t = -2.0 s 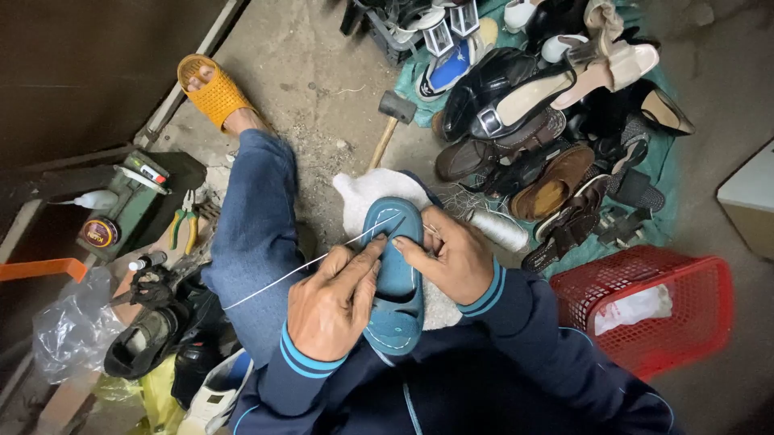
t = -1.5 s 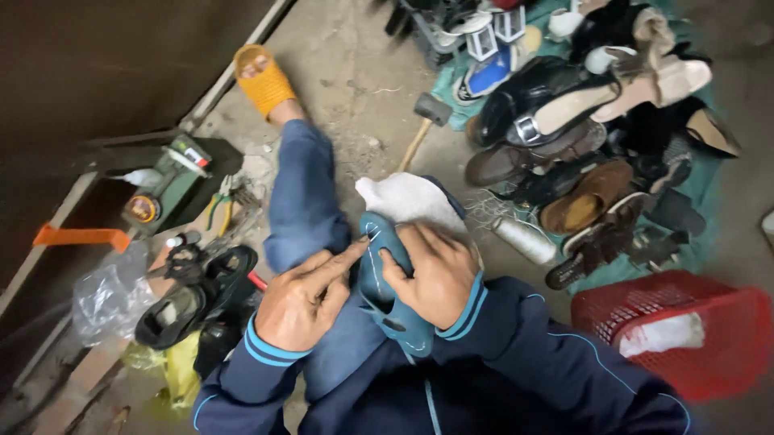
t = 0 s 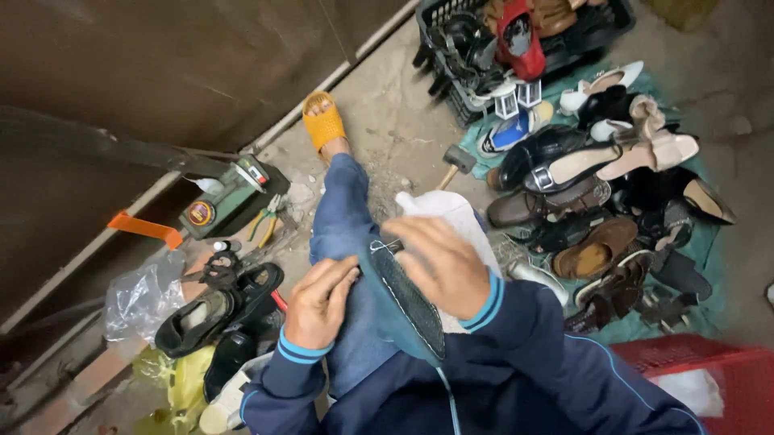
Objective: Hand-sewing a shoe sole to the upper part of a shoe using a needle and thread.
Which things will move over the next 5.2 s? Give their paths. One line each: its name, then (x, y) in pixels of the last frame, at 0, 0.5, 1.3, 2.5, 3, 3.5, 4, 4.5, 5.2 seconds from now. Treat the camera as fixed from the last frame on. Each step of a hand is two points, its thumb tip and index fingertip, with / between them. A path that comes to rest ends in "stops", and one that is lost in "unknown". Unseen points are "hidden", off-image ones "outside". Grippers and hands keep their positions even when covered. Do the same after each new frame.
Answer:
teal rubber slipper: (402, 300) (412, 342) (409, 355) hidden (408, 307) (412, 307) stops
sewing awl needle: hidden hidden hidden hidden (340, 275) (367, 249) (377, 253) hidden hidden
white thread: (382, 245) (422, 352) hidden hidden (364, 266) (378, 254) (385, 255) (345, 275) (373, 259)
left hand: (350, 275)/(358, 259) (368, 325)/(372, 308) (366, 354)/(374, 336) unknown
right hand: (399, 254)/(386, 228) (447, 356)/(443, 363) (390, 381)/(381, 365) (366, 247)/(368, 239) (410, 259)/(385, 230) (390, 281)/(396, 236) (402, 272)/(398, 235) (404, 270)/(407, 228) (418, 274)/(405, 258)

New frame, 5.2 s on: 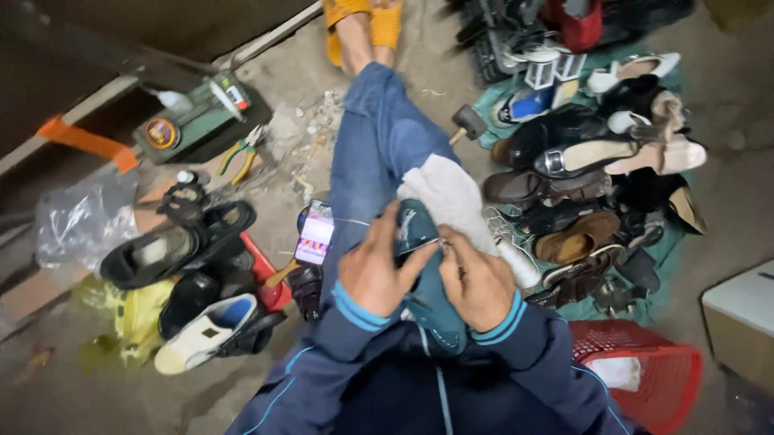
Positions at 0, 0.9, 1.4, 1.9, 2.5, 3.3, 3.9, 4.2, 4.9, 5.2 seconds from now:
white thread: (405, 227) (377, 234) (374, 237) (367, 236) (366, 237) (361, 238) (362, 233) (359, 231) (370, 232) (370, 232)
left hand: (431, 249)/(395, 202) (307, 217)/(296, 200) (324, 234)/(302, 204) (334, 226)/(292, 201) (330, 222)/(285, 203) (313, 239)/(275, 223) (311, 238)/(300, 205) (331, 242)/(321, 214) (333, 244)/(326, 219) (332, 247)/(324, 222)
right hand: (450, 251)/(437, 230) (454, 267)/(442, 260) (449, 269)/(440, 261) (444, 269)/(439, 263) (442, 268)/(438, 261) (440, 269)/(437, 262) (446, 263)/(439, 259) (445, 265)/(437, 259) (449, 262)/(442, 256) (449, 256)/(442, 252)

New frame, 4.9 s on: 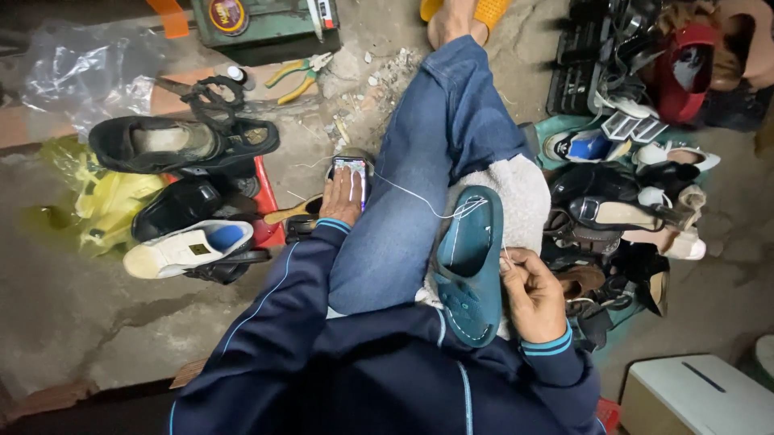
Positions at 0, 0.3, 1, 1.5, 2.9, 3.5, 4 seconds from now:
teal rubber slipper: (469, 266) (469, 266) (469, 266) (469, 266) (469, 266) (469, 266) (457, 252)
left hand: (354, 202)/(356, 175) (352, 205)/(354, 177) (351, 205)/(355, 177) (356, 204)/(354, 177) (347, 207)/(354, 178) (347, 205)/(353, 178) (317, 190)/(319, 148)
right hand: (506, 266)/(498, 258) (508, 261)/(501, 253) (507, 255)/(501, 250) (507, 254)/(501, 249) (507, 251)/(501, 247) (507, 251)/(501, 246) (471, 261)/(493, 235)

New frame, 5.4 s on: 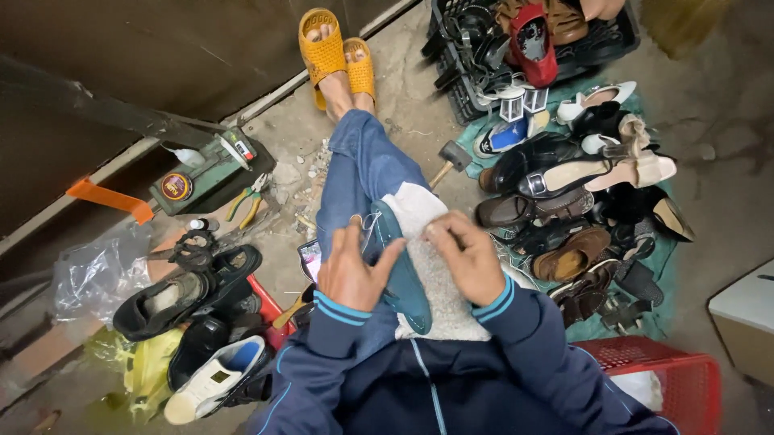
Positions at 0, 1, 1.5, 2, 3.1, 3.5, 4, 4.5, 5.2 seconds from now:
teal rubber slipper: (399, 268) (407, 266) (403, 291) (403, 334) (493, 329) (473, 298) (464, 298) (502, 299) (498, 293)
sewing awl needle: hidden hidden hidden hidden (350, 279) (431, 272) (407, 294) (453, 272) (455, 264)
white thread: (371, 226) (356, 231) (364, 265) (347, 302) (401, 282) (315, 308) (375, 254) (415, 255) (414, 253)
left hand: (400, 244)/(359, 220) (412, 241)/(382, 261) (407, 280)/(387, 302) (322, 324)/(318, 330) (362, 324)/(357, 302) (415, 295)/(426, 269) (391, 308)/(399, 288) (457, 282)/(470, 266) (455, 273)/(468, 253)
right hand: (432, 227)/(424, 238) (523, 243)/(521, 269) (400, 337)/(418, 257) (409, 353)/(413, 303) (505, 322)/(500, 280) (479, 267)/(473, 269) (462, 266)/(459, 257) (500, 266)/(515, 282) (496, 262)/(510, 276)

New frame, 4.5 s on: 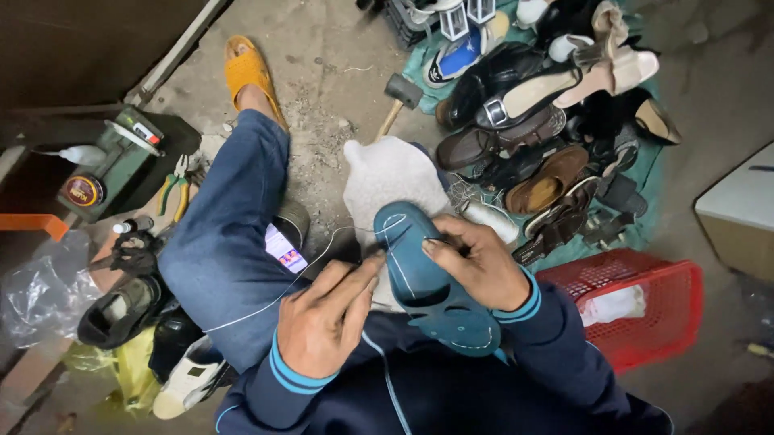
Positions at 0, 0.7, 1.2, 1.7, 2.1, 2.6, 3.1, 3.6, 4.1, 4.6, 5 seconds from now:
teal rubber slipper: (433, 279) (430, 271) (400, 261) (396, 263) (335, 300) (336, 296) (326, 283) (329, 283) (322, 281) (333, 291) (348, 294)
sewing awl needle: (385, 250) (388, 233) (376, 232) (383, 229) (292, 254) (286, 258) (281, 262) (277, 265) (262, 262) (285, 264) (305, 241)
white thread: (324, 248) (325, 244) (383, 235) (385, 249) (304, 310) (307, 263) (309, 218) (306, 227) (275, 248) (295, 252) (309, 235)
left hand: (366, 280)/(379, 258) (370, 264)/(383, 237) (347, 261)/(373, 233) (359, 250)/(385, 230) (280, 268)/(289, 260) (284, 253)/(294, 246) (289, 242)/(286, 239) (286, 273)/(244, 280) (253, 280)/(261, 303) (289, 282)/(288, 297) (308, 248)/(303, 243)
right hand: (425, 243)/(445, 258) (423, 237)/(441, 251) (395, 257)/(403, 225) (388, 265)/(402, 230) (319, 328)/(326, 261) (335, 239)/(326, 223) (328, 228)/(319, 224) (323, 228)/(313, 200) (367, 266)/(355, 270) (322, 285)/(325, 238) (344, 269)/(350, 253)

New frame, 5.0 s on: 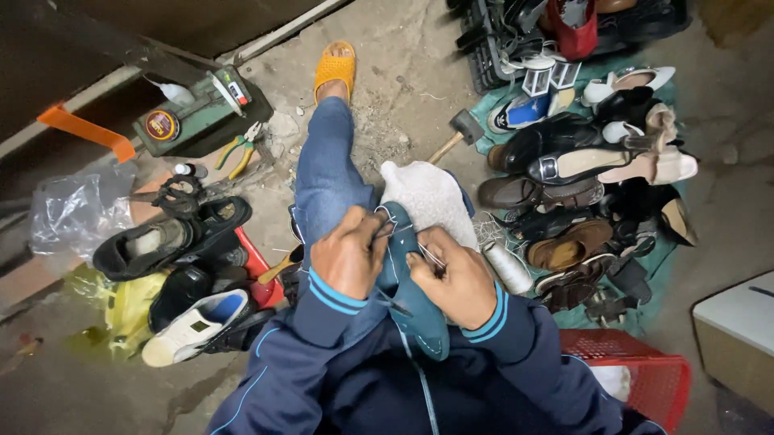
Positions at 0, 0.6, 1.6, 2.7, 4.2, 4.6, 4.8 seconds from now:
teal rubber slipper: (409, 284) (409, 282) (418, 265) (433, 289) (507, 243) (525, 223) (527, 221)
sewing awl needle: (383, 225) hidden hidden hidden hidden (411, 205) (439, 210)
white thread: (389, 221) (278, 263) (326, 206) (334, 212) (318, 224) (343, 204) (343, 204)
left hand: (385, 232)/(381, 226) (107, 327)/(110, 342) (401, 241)/(400, 246) (411, 268)/(426, 263) (431, 243)/(430, 233) (397, 245)/(398, 210) (418, 245)/(423, 218)
right hand: (413, 260)/(419, 248) (411, 259)/(419, 250) (476, 237)/(466, 247) (435, 337)/(452, 275) (518, 323)/(484, 322) (518, 257)/(541, 217) (517, 252)/(522, 230)

